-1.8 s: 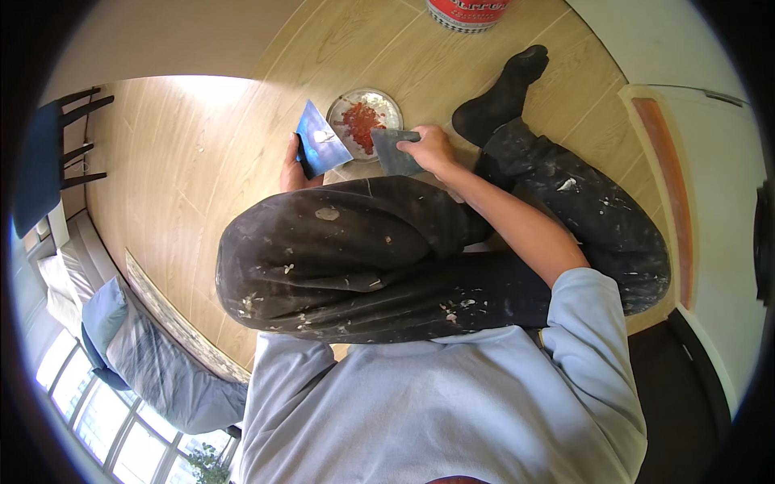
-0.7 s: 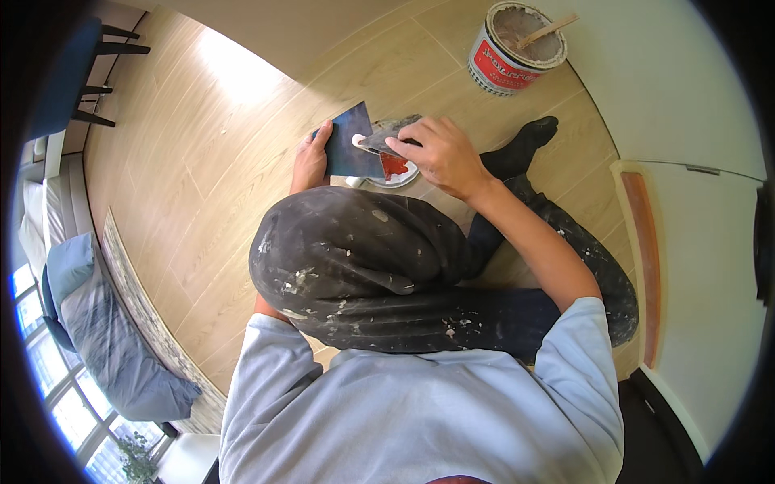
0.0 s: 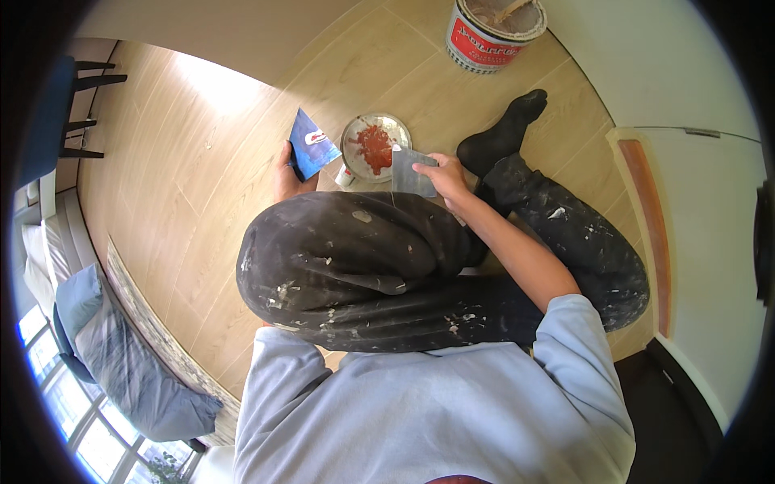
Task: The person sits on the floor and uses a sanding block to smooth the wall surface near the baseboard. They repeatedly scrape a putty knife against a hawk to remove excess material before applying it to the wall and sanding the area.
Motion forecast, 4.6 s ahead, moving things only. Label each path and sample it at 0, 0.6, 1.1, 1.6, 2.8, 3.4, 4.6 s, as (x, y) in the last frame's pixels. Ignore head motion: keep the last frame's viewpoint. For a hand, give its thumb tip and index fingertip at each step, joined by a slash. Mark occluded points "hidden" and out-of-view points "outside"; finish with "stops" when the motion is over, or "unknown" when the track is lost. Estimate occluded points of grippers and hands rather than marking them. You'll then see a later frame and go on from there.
blue steel scraper: (310, 146) (315, 154) (320, 155) (320, 156) (322, 156) (317, 152) (342, 151)
gray steel scraper: (413, 173) (408, 176) (403, 184) (382, 181) (409, 183) (398, 162) (383, 128)
left hand: (283, 140)/(300, 134) (288, 147)/(306, 142) (293, 146)/(308, 143) (293, 145)/(309, 142) (294, 144)/(311, 142) (286, 140)/(298, 142) (319, 133)/(340, 139)
right hand: (415, 165)/(418, 161) (410, 173)/(416, 167) (407, 183)/(411, 177) (387, 179)/(392, 170) (412, 179)/(417, 173) (402, 157)/(402, 151) (417, 152)/(388, 138)

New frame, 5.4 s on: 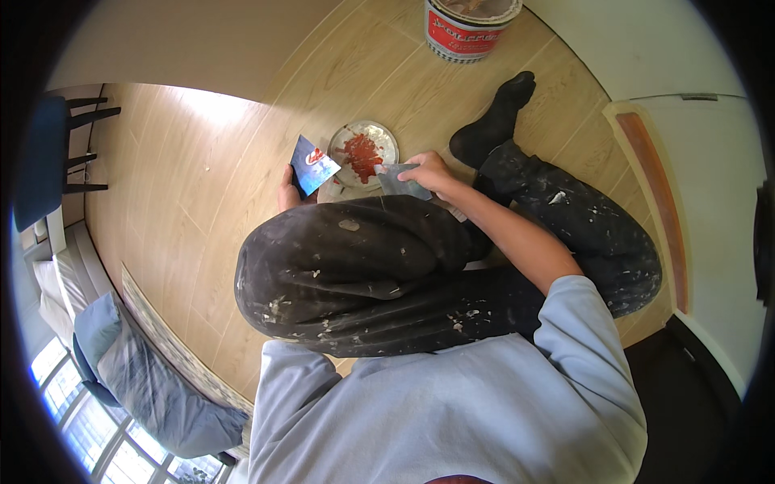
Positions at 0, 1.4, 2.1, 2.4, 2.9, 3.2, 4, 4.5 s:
blue steel scraper: (311, 166) (304, 103) (560, 116) (647, 204) (681, 175) (662, 150) (641, 155) (612, 90)
gray steel scraper: (401, 180) (337, 87) (701, 206) (719, 283) (742, 308) (731, 262) (661, 234) (645, 171)
left hand: (284, 165)/(298, 160) (264, 80)/(282, 79) outside/(572, 44) (682, 134)/(673, 155) (682, 118)/(682, 127) (648, 97)/(655, 109) (615, 92)/(632, 114) (582, 83)/(565, 66)
right hand: (401, 178)/(403, 171) (386, 106)/(351, 101) (700, 259)/(703, 249) (690, 310)/(708, 316) (728, 344)/(744, 302) (717, 313)/(729, 259) (654, 213)/(643, 233) (666, 194)/(661, 171)

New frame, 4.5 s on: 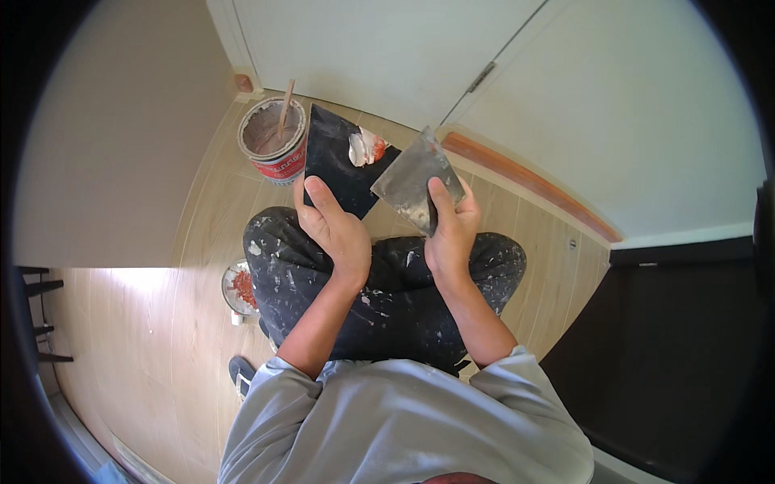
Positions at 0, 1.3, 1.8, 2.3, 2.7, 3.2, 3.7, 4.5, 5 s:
blue steel scraper: (344, 161) (395, 240) (389, 224) (396, 230) (403, 231) (411, 226) (421, 234) (418, 227) (419, 227)
gray steel scraper: (418, 180) (463, 196) (446, 199) (463, 221) (499, 191) (473, 196) (481, 226) (477, 213) (477, 244)
left hand: (313, 178)/(320, 165) (376, 204)/(391, 204) (376, 193)/(387, 202) (379, 191)/(396, 196) (384, 198)/(399, 198) (401, 193)/(412, 204) (410, 196)/(425, 200) (413, 194)/(423, 203) (405, 187)/(426, 196)
right hand: (437, 182)/(437, 169) (481, 220)/(452, 213) (489, 230)/(446, 221) (489, 251)/(449, 239) (521, 219)/(483, 202) (504, 239)/(466, 222) (504, 261)/(476, 247) (507, 254)/(469, 235) (489, 275)/(467, 269)

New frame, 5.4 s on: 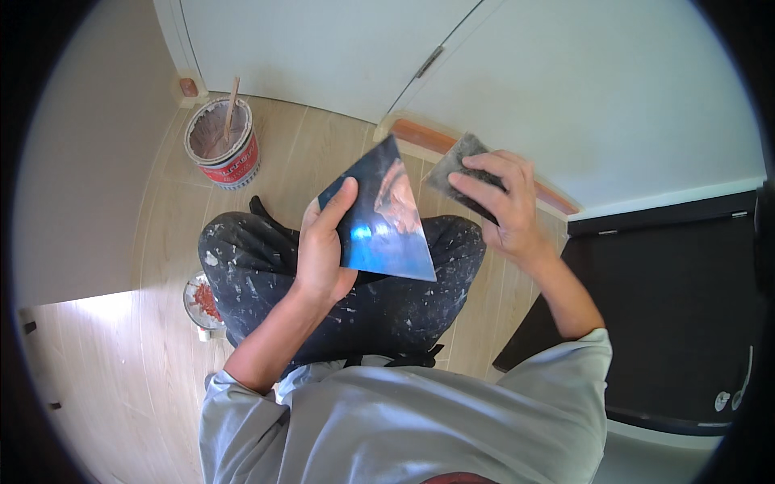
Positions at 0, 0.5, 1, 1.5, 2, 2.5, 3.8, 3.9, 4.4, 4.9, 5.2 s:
blue steel scraper: (380, 218) (375, 193) (384, 201) (366, 189) (377, 197) (370, 197) (375, 174) (381, 177) (360, 188) (371, 158) (318, 181)
gray steel scraper: (467, 175) (463, 232) (443, 221) (455, 179) (433, 197) (430, 247) (443, 219) (446, 219) (437, 158) (367, 207) (424, 200)
left hand: (349, 176)/(374, 173) (337, 167)/(363, 159) (350, 172)/(376, 167) (325, 170)/(341, 167) (344, 170)/(361, 175) (339, 169)/(350, 173) (348, 145)/(362, 151) (357, 144)/(373, 151) (371, 185)/(381, 194) (358, 199)/(371, 199) (283, 170)/(293, 161)
right hand: (480, 194)/(464, 174) (451, 273)/(468, 221) (430, 256)/(440, 202) (472, 207)/(461, 169) (435, 233)/(429, 187) (430, 245)/(414, 211) (415, 234)/(427, 255) (412, 237)/(424, 256) (459, 168)/(439, 162) (393, 203)/(376, 187) (444, 203)/(423, 188)

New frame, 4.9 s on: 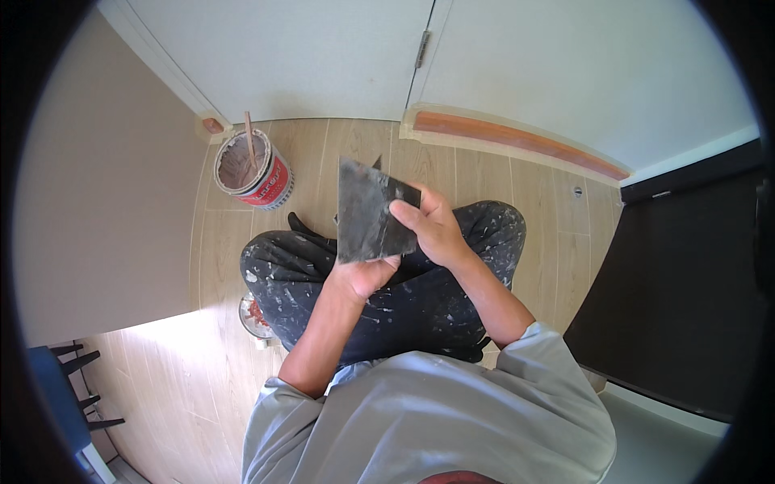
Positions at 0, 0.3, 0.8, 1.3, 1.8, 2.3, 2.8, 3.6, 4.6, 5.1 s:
blue steel scraper: (377, 162) (329, 194) (331, 195) (368, 234) (364, 240) (353, 231) (350, 238) (349, 243) (158, 260) (217, 317)
gray steel scraper: (374, 212) (432, 195) (403, 199) (431, 180) (405, 264) (409, 196) (404, 214) (404, 195) (303, 171) (300, 285)
left hand: (373, 204)/(384, 202) (292, 192)/(304, 180) (309, 210)/(323, 207) (336, 230)/(349, 236) (350, 217)/(371, 212) (337, 204)/(355, 212) (328, 210)/(347, 209) (330, 213)/(351, 225) (126, 268)/(136, 253) (202, 321)/(209, 307)
right hand: (397, 204)/(383, 191) (452, 194)/(431, 182) (415, 199)/(411, 189) (449, 185)/(433, 167) (414, 279)/(401, 287) (447, 217)/(411, 214) (437, 243)/(396, 235) (448, 217)/(398, 214) (308, 179)/(287, 167) (300, 285)/(300, 281)

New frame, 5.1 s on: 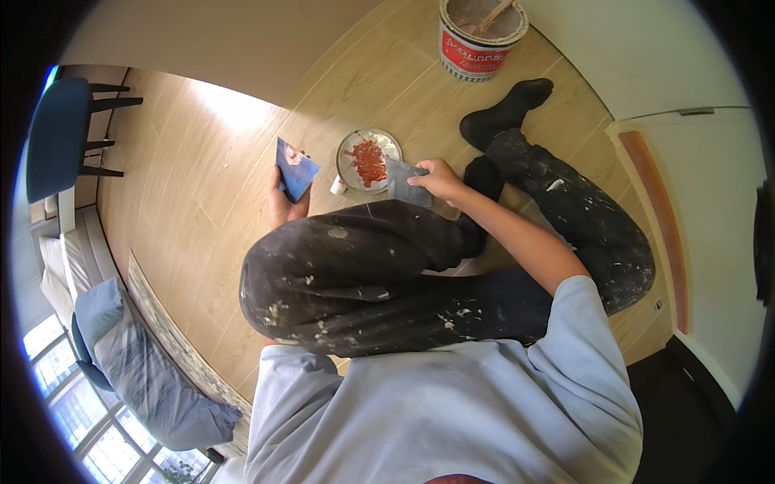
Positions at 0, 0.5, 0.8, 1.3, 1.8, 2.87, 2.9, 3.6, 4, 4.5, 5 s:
blue steel scraper: (294, 169) (320, 162) (320, 164) (327, 166) (325, 163) (329, 163) (329, 162) (341, 162) (336, 162) (324, 159) (331, 162)
gray steel scraper: (407, 181) (411, 189) (417, 168) (413, 169) (416, 167) (390, 157) (390, 157) (363, 130) (385, 138) (422, 163) (404, 159)
left hand: (274, 166)/(290, 154) (297, 154)/(313, 143) (296, 157)/(314, 146) (302, 157)/(321, 146) (301, 154)/(321, 143) (304, 152)/(323, 144) (303, 152)/(321, 145) (321, 139)/(338, 141) (317, 144)/(334, 144) (301, 152)/(318, 146) (311, 151)/(329, 147)
right hand: (408, 182)/(409, 177) (415, 184)/(414, 177) (422, 154)/(410, 146) (414, 156)/(408, 140) (415, 154)/(412, 136) (394, 144)/(395, 125) (394, 144)/(395, 126) (395, 146)/(372, 137) (416, 152)/(394, 144) (423, 148)/(419, 132) (403, 145)/(403, 126)

